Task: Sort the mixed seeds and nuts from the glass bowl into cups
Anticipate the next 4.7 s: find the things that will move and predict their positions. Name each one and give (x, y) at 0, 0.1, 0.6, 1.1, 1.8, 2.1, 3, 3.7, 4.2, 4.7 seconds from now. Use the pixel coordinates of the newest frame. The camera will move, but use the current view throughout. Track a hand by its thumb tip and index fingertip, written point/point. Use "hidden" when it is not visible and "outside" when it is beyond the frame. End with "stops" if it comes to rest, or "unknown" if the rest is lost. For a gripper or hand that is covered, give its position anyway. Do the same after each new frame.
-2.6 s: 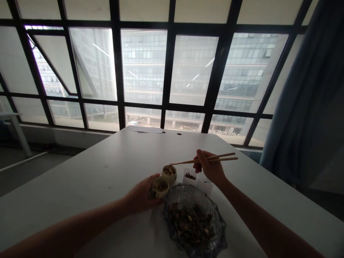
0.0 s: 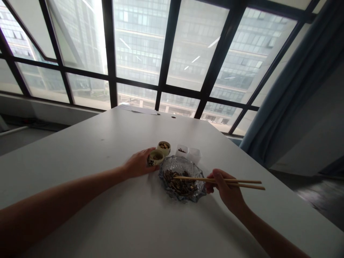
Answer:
pair of wooden chopsticks: (218, 181) (218, 181) (212, 185) (219, 175) (215, 205) (225, 169) (228, 176) (224, 179) (226, 178) (219, 171)
right hand: (213, 169)/(208, 181) (213, 169)/(208, 180) (199, 177)/(198, 186) (216, 165)/(212, 172) (206, 200)/(200, 195) (216, 160)/(211, 164) (221, 165)/(211, 173) (212, 168)/(207, 179) (215, 167)/(208, 177) (215, 157)/(212, 169)

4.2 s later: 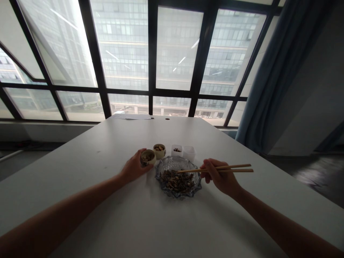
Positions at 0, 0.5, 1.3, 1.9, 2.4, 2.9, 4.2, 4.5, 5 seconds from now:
pair of wooden chopsticks: (215, 170) (210, 164) (225, 159) (219, 159) (217, 176) (223, 170) (204, 174) (209, 173) (202, 178)
right hand: (203, 161)/(200, 172) (205, 152)/(204, 163) (221, 149)/(214, 154) (213, 151)/(208, 155) (203, 168)/(205, 181) (217, 155)/(214, 174) (192, 168)/(194, 175) (198, 164)/(196, 174) (191, 170)/(191, 179)

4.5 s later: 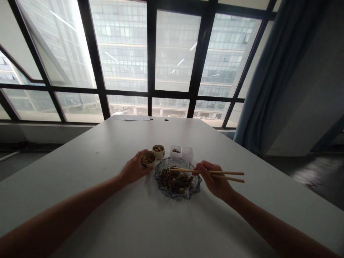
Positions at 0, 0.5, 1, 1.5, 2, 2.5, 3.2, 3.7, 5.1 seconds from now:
pair of wooden chopsticks: (206, 173) (200, 178) (203, 168) (211, 174) (207, 182) (204, 161) (207, 172) (211, 174) (207, 175)
right hand: (196, 164)/(194, 174) (189, 170)/(189, 179) (200, 158)/(196, 167) (199, 165)/(197, 174) (196, 174)/(193, 179) (198, 154)/(195, 158) (196, 164)/(195, 174) (198, 166)/(197, 178) (195, 168)/(196, 178)

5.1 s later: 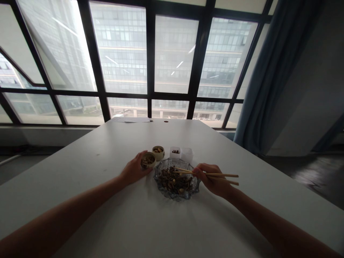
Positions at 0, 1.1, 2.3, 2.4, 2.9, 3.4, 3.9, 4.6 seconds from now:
pair of wooden chopsticks: (206, 175) (208, 189) (211, 164) (211, 167) (206, 170) (205, 172) (211, 171) (216, 170)
right hand: (194, 168)/(195, 178) (193, 185)/(194, 189) (203, 157)/(198, 160) (202, 159)/(197, 166) (196, 162)/(193, 172) (198, 161)/(193, 174) (199, 165)/(200, 176) (208, 156)/(210, 172)

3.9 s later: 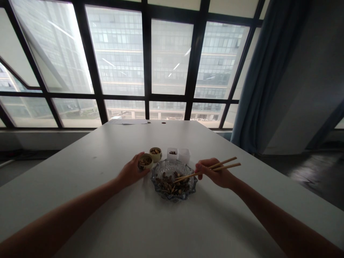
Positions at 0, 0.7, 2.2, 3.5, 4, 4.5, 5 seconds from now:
pair of wooden chopsticks: (207, 171) (211, 170) (206, 169) (202, 164) (206, 196) (198, 170) (204, 162)
right hand: (195, 165)/(196, 176) (204, 156)/(206, 172) (196, 159)/(194, 171) (201, 152)/(198, 163) (192, 197)/(187, 190) (194, 169)/(191, 172) (197, 156)/(193, 161)

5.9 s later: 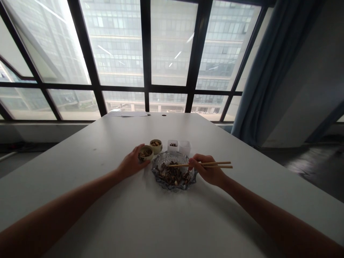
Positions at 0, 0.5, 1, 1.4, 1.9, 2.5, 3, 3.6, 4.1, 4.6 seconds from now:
pair of wooden chopsticks: (200, 165) (193, 168) (201, 163) (202, 166) (202, 164) (201, 157) (201, 158) (204, 164) (203, 174) (217, 154)
right hand: (189, 158)/(190, 169) (184, 161)/(183, 171) (189, 158)/(189, 168) (189, 161)/(191, 169) (189, 159)/(191, 167) (195, 150)/(192, 158) (193, 151)/(192, 159) (190, 160)/(190, 168) (188, 171)/(191, 174) (205, 146)/(204, 152)

